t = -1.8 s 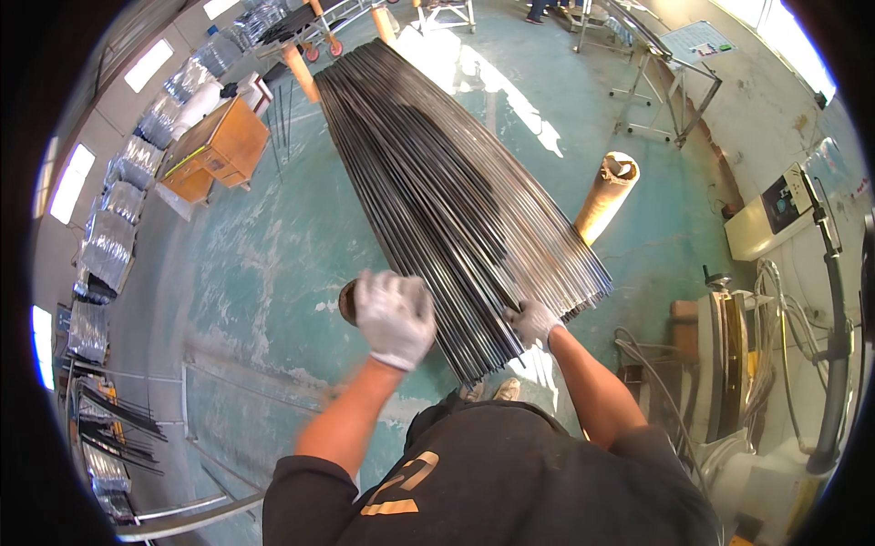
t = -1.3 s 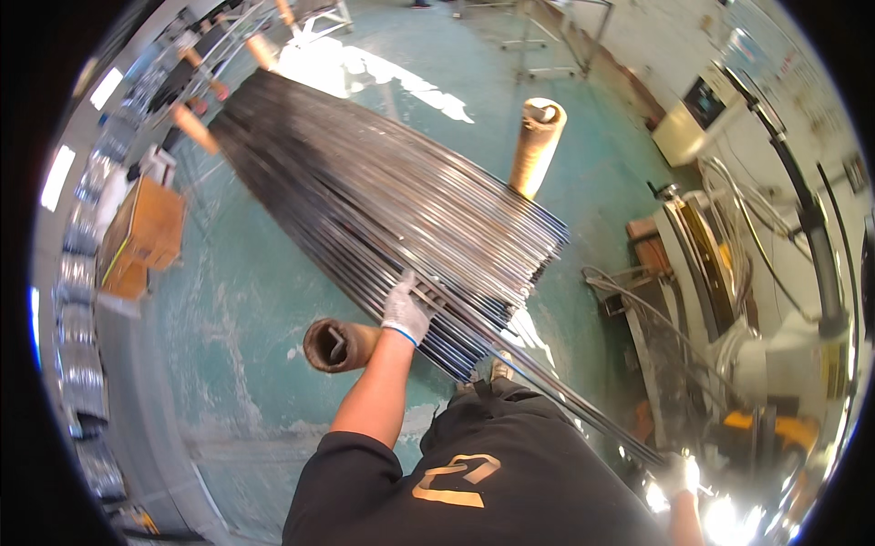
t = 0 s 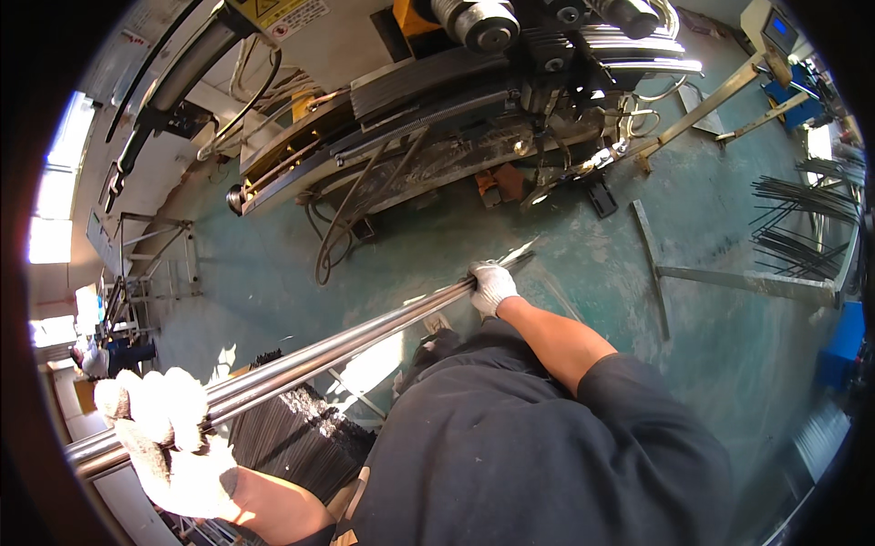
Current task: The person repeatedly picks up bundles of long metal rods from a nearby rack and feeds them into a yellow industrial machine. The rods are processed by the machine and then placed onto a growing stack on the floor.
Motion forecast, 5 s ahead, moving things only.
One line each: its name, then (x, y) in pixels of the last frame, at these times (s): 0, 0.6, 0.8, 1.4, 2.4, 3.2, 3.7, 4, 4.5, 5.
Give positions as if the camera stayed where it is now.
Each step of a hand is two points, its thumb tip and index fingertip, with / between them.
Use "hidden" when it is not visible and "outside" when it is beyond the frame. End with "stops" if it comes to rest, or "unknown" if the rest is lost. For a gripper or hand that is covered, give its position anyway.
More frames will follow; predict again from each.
bundle of long dark metal rods: (314, 358) (388, 224) (377, 177) (469, 81) (514, 66) (446, 76) (377, 122) (357, 124) (484, 98) (510, 150)
left hand: (131, 428)/(124, 388) (175, 255)/(182, 247) (165, 247)/(172, 230) (220, 187)/(233, 176) (243, 168)/(255, 155) (235, 176)/(241, 164) (172, 261)/(172, 254) (169, 257)/(167, 252) (155, 277)/(168, 261) (288, 230)/(294, 228)
right hand: (472, 285)/(472, 277) (585, 197)/(580, 180) (593, 143)/(590, 134) (572, 49)/(560, 45) (597, 76)/(579, 85) (559, 162)/(553, 169) (541, 243)/(540, 252) (531, 263)/(533, 274) (506, 237)/(514, 246) (550, 201)/(551, 200)

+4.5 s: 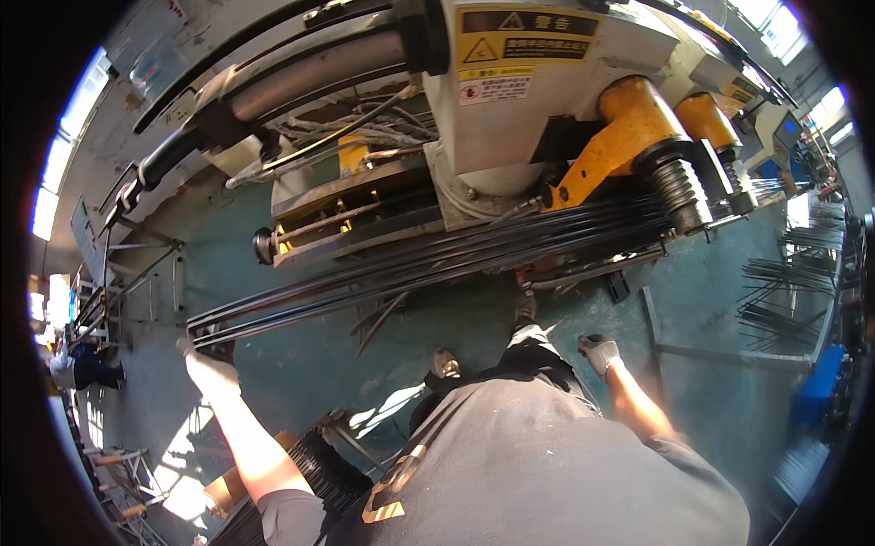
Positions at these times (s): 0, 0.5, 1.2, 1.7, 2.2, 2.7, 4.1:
bundle of long dark metal rods: (602, 222) (595, 263) (586, 219) (672, 196) (673, 200) (688, 196) (676, 201)
left hand: (180, 340)/(197, 320) (377, 317)/(375, 312) (417, 284)/(428, 274) (353, 290)/(373, 254) (249, 243)/(232, 219) outside outside
right hand: (579, 339)/(581, 345) (607, 304)/(605, 302) (634, 289)/(631, 292) (703, 211)/(686, 203) (706, 189)/(690, 182) (702, 175)/(698, 165) (698, 173)/(693, 162)

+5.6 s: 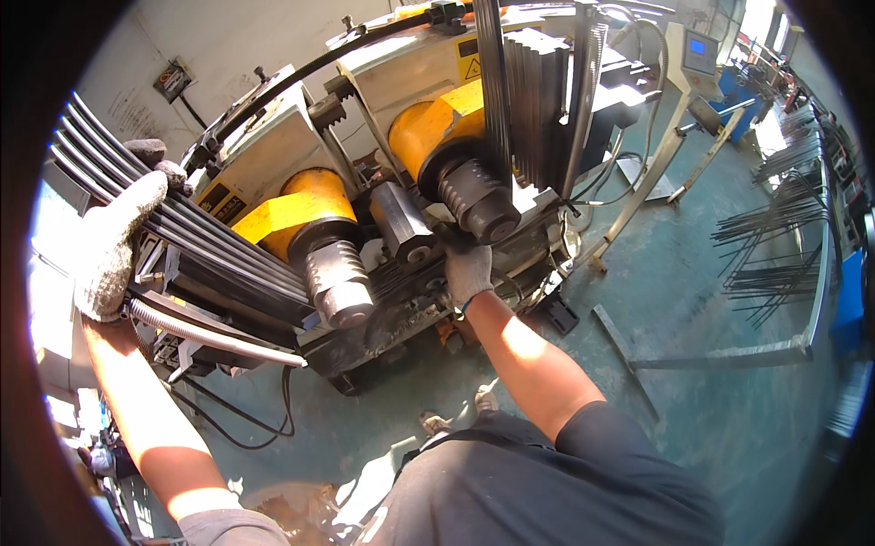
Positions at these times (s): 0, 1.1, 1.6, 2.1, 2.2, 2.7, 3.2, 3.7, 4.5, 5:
bundle of long dark metal rods: (417, 273) (523, 366) (806, 415) (818, 284) (822, 274) hidden hidden hidden hidden hidden
left hand: (154, 175)/(160, 153) (144, 405)/(119, 353) (519, 457)/(536, 445) (636, 421)/(632, 399) (620, 426)/(615, 412) (492, 543)/(483, 535) outside outside stops
right hand: (438, 230)/(440, 225) (526, 318)/(526, 314) (811, 385)/(812, 387) (824, 301)/(825, 300) (833, 291)/(830, 296) (625, 410)/(625, 401) (405, 523)/(395, 511) outside outside outside

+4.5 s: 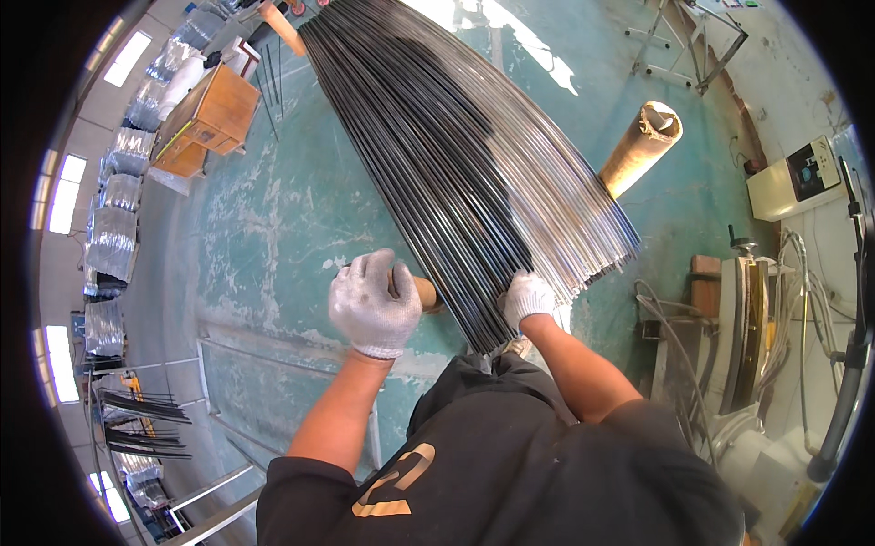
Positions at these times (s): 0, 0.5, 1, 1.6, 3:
bundle of long dark metal rods: hidden (432, 184) (431, 185) (455, 205) outside
left hand: (392, 266)/(391, 259) (397, 274)/(394, 266) (398, 273)/(395, 274) (504, 342)/(505, 338) (745, 485)/(748, 477)
right hand: (511, 294)/(523, 283) (501, 303)/(513, 293) (503, 315)/(515, 309) (558, 389)/(576, 391) outside

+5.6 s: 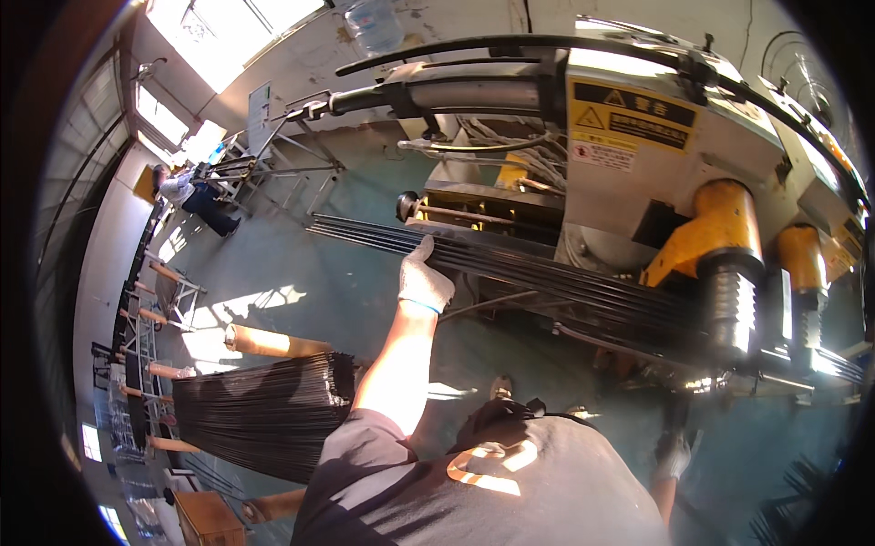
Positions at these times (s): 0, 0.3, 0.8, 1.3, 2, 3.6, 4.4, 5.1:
bundle of long dark metal rods: (663, 307) (609, 294) (580, 289) (645, 315) (652, 361) (736, 326) (757, 343) (761, 345)
left hand: (431, 240)/(442, 231) (342, 227)/(350, 224) (313, 224)/(321, 220) (305, 228)/(322, 222) (467, 303)/(468, 300) (424, 223)/(433, 207) (741, 76)/(729, 53) (822, 143)/(809, 122)
right hand: (685, 430)/(677, 433) (650, 433)/(645, 439) (622, 434)/(618, 438) (613, 417)/(605, 424) (652, 416)/(651, 416) (773, 340)/(758, 328) (767, 313)/(769, 303) (766, 319)/(767, 305)

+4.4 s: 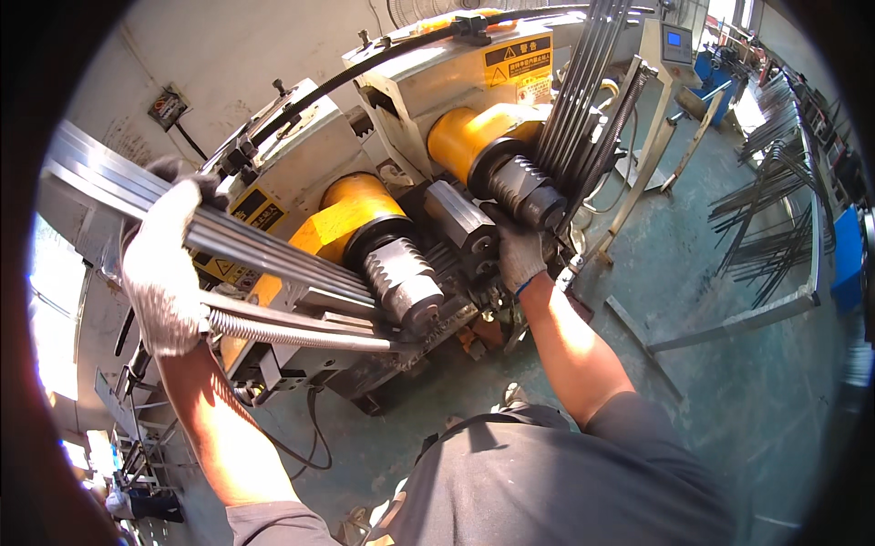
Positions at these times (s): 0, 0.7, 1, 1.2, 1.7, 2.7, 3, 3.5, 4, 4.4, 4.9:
bundle of long dark metal rods: (458, 266) (465, 262) (466, 262) (467, 261) (466, 263) (476, 266) (477, 265) (480, 263) (665, 367) (819, 339) (813, 234)
left hand: (179, 189)/(179, 171) (254, 120)/(257, 109) (248, 122)/(254, 107) (251, 124)/(265, 116) (249, 111)/(260, 106) (206, 154)/(206, 136) (199, 165)/(201, 151) (204, 167)/(206, 148) (282, 502)/(233, 442) (589, 445)/(598, 428) (677, 405)/(669, 387)
right hand: (489, 213)/(487, 201) (494, 217)/(484, 207) (489, 220)/(485, 207) (490, 224)/(487, 207) (489, 214)/(486, 206) (492, 229)/(484, 223) (487, 229)/(480, 223) (487, 226)/(481, 224) (654, 321)/(648, 327) (823, 314)/(822, 316) (824, 245)/(824, 244)

